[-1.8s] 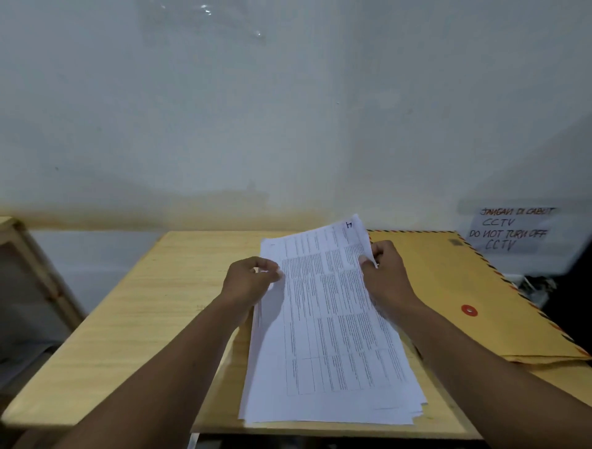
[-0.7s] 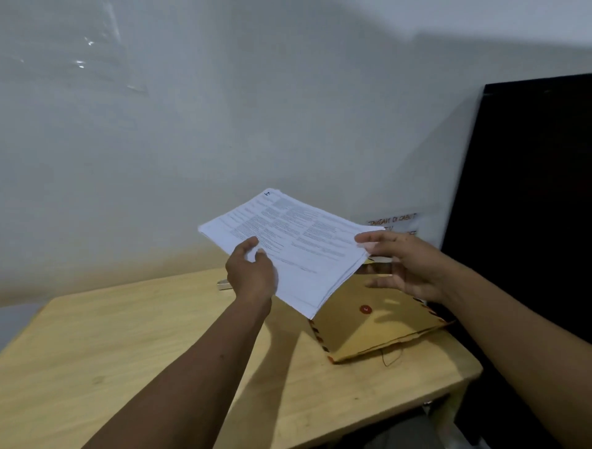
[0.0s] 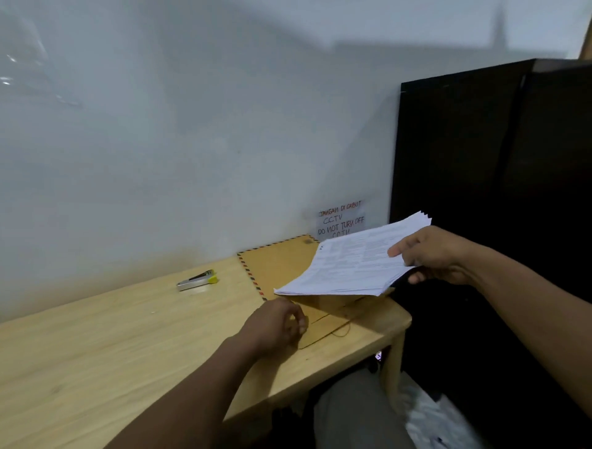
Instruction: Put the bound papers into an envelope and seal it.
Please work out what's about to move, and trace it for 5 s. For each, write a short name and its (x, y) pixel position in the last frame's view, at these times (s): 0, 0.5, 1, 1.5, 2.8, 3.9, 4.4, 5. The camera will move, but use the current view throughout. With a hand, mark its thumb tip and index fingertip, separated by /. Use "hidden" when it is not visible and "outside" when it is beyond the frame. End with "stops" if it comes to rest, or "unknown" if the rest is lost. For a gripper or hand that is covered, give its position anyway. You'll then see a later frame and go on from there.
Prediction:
stack of printed white papers: (359, 261) (424, 301) (419, 320) (405, 294) hidden hidden hidden hidden
yellow string-tie envelope with striped border: (289, 273) (307, 277) (307, 278) (309, 277) (279, 283) (288, 284) (272, 289) (310, 329)
left hand: (298, 326)/(303, 328) (291, 329)/(298, 323) (292, 324)/(302, 303) (306, 314)/(316, 305) (276, 332)/(284, 320) (231, 299)/(214, 313) (214, 307)/(219, 298) (227, 306)/(219, 290)
right hand: (403, 264)/(392, 262) (485, 316)/(473, 308) (501, 321)/(486, 315) (455, 303)/(433, 292) (325, 297)/(319, 293) (269, 303)/(271, 312) (271, 270)/(270, 273) (281, 309)/(284, 312)

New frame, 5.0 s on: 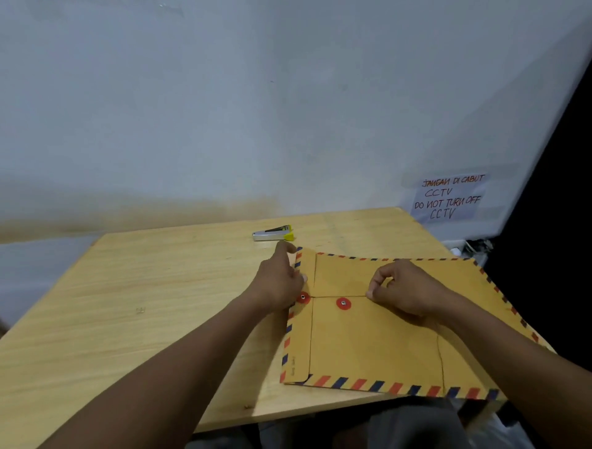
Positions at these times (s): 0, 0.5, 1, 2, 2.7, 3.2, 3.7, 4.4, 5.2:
yellow string-tie envelope with striped border: (398, 324) (407, 324) (406, 329) (410, 329) (411, 331) (408, 361) (408, 360) (401, 361) (411, 374)
left hand: (304, 272)/(298, 252) (314, 284)/(315, 279) (315, 282)/(319, 275) (327, 291)/(344, 285) (319, 290)/(307, 289) (301, 309)/(302, 303) (304, 310)/(300, 299) (297, 305)/(303, 289) (300, 301)/(303, 291)
right hand: (366, 291)/(369, 296) (370, 288)/(371, 288) (374, 298)/(362, 296) (377, 299)/(358, 293) (368, 306)/(368, 310) (318, 299)/(318, 298) (304, 290)/(307, 286) (314, 274)/(318, 273) (362, 318)/(353, 309)

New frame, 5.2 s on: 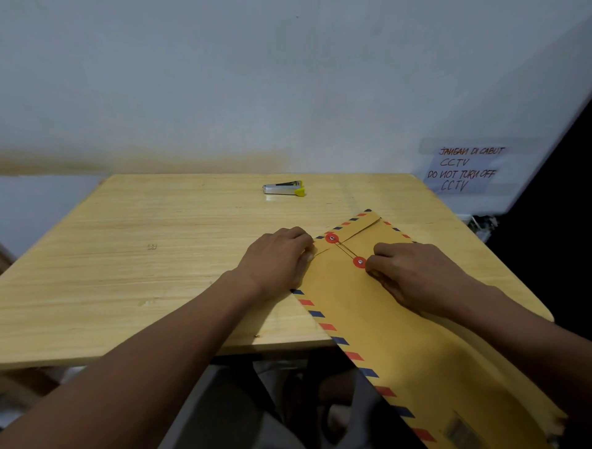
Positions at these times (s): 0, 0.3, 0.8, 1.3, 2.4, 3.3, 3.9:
yellow string-tie envelope with striped border: (412, 324) (411, 323) (407, 317) (410, 317) (408, 304) (414, 207) (358, 260)
left hand: (309, 251)/(312, 243) (309, 251)/(312, 247) (310, 253)/(314, 249) (309, 252)/(313, 245) (309, 233)/(292, 227) (360, 82)/(371, 132) (314, 189)/(312, 171)
right hand: (370, 270)/(361, 263) (343, 254)/(343, 259) (316, 234)/(318, 233) (333, 232)/(336, 233) (403, 243)/(416, 236) (409, 111)/(392, 111) (347, 204)/(342, 201)

